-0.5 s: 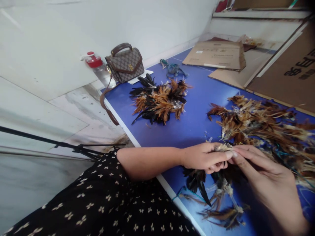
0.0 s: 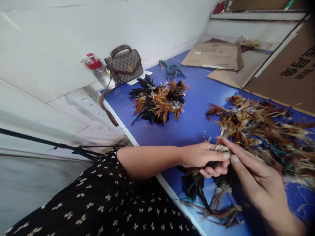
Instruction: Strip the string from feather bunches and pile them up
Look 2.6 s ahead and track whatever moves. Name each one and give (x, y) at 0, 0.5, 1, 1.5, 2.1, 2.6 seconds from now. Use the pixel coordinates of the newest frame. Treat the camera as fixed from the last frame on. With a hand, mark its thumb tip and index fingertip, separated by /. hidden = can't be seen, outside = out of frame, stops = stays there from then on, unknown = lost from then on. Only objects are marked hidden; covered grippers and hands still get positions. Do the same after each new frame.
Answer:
black feather bunch: (205, 169) (203, 171) (202, 173) (201, 174) (208, 176) (203, 173)
left hand: (242, 159)/(223, 166) (242, 163)/(224, 165) (238, 167)/(224, 167) (241, 173)/(220, 171) (239, 156)/(226, 162) (240, 156)/(225, 161)
right hand: (231, 160)/(226, 142) (229, 161)/(227, 141) (230, 160)/(227, 141) (225, 151)/(223, 154) (235, 156)/(226, 141) (227, 161)/(227, 142)

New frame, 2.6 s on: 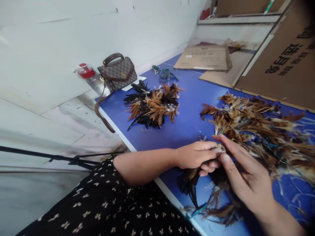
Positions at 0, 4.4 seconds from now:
black feather bunch: (198, 172) (195, 179)
left hand: (230, 152)/(218, 158) (211, 150)/(209, 160)
right hand: (220, 158)/(218, 139) (285, 189)/(287, 178)

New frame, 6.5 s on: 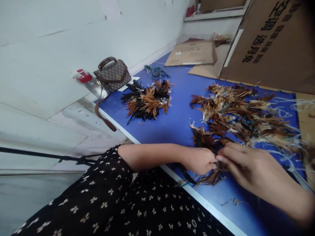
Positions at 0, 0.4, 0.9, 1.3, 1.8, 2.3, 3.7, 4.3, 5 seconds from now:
black feather bunch: (203, 167) (198, 161) (199, 166) (202, 167) (202, 164) (202, 165) (209, 166) (203, 166) (203, 166)
white string: (218, 161) (221, 150) (214, 152) (215, 153) (216, 154) (212, 150) (221, 158) (219, 151) (217, 152)
left hand: (216, 168)/(210, 168) (219, 153)/(215, 156) (212, 148)/(210, 152) (215, 167)/(211, 169) (219, 154)/(217, 158) (216, 149)/(211, 154) (217, 163)/(220, 164) (216, 149)/(216, 154) (221, 154)/(215, 160)
right hand: (220, 158)/(220, 161) (223, 155)/(225, 162) (214, 158)/(223, 175) (219, 160)/(229, 172) (217, 160)/(227, 175) (209, 159)/(215, 169) (224, 162)/(226, 170) (222, 163)/(222, 169) (223, 157)/(221, 152)

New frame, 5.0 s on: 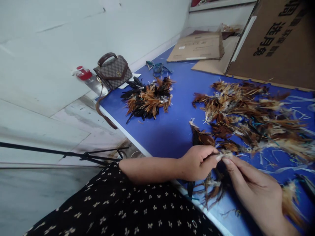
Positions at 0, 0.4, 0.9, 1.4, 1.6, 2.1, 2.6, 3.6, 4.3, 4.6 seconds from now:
black feather bunch: (204, 172) (209, 175) (212, 185) (216, 187) (215, 185) (213, 192) (207, 180) (203, 182) stops
white string: (220, 157) (225, 163) (223, 169) (219, 158) (219, 156) (227, 175) (223, 163) (221, 159) (225, 164) (227, 165)
left hand: (224, 161)/(217, 166) (215, 153)/(221, 151) (218, 166)/(219, 169) (221, 158)/(218, 159) (220, 159)/(218, 161) (231, 187)/(225, 187) (231, 168)/(223, 167) (226, 171)/(215, 165) (221, 165)/(220, 167) (221, 167)/(221, 168)
right hand: (227, 163)/(225, 157) (227, 159)/(228, 156) (222, 165)/(218, 160) (220, 165)/(215, 163) (224, 168)/(225, 174) (231, 171)/(229, 179) (233, 171)/(231, 167) (226, 168)/(221, 159) (225, 167)/(224, 163) (226, 168)/(223, 168)

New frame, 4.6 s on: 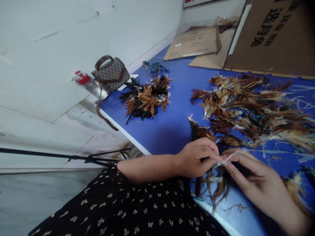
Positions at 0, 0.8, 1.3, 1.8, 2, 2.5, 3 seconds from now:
black feather bunch: (203, 176) (208, 172) (202, 177) (197, 179) (198, 178) (199, 173) (197, 173)
white string: (226, 159) (222, 154) (222, 157) (219, 164) (219, 161) (217, 159) (218, 164)
left hand: (221, 162)/(221, 163) (220, 157)/(215, 156) (218, 159)/(212, 156) (220, 168)/(217, 167) (220, 165)/(218, 165) (219, 163)/(212, 158) (216, 165)/(214, 165)
right hand: (226, 163)/(223, 163) (227, 162)/(231, 164) (223, 164)/(224, 167) (222, 166)/(222, 169) (222, 168)/(220, 161) (226, 169)/(219, 164) (224, 163)/(220, 158)

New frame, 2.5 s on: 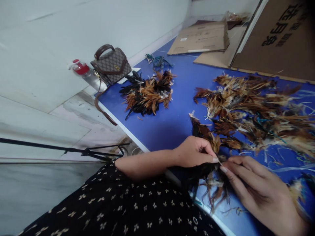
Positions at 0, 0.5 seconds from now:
left hand: (221, 166)/(213, 160) (218, 167)/(215, 168)
right hand: (228, 173)/(221, 167) (227, 166)/(222, 161)

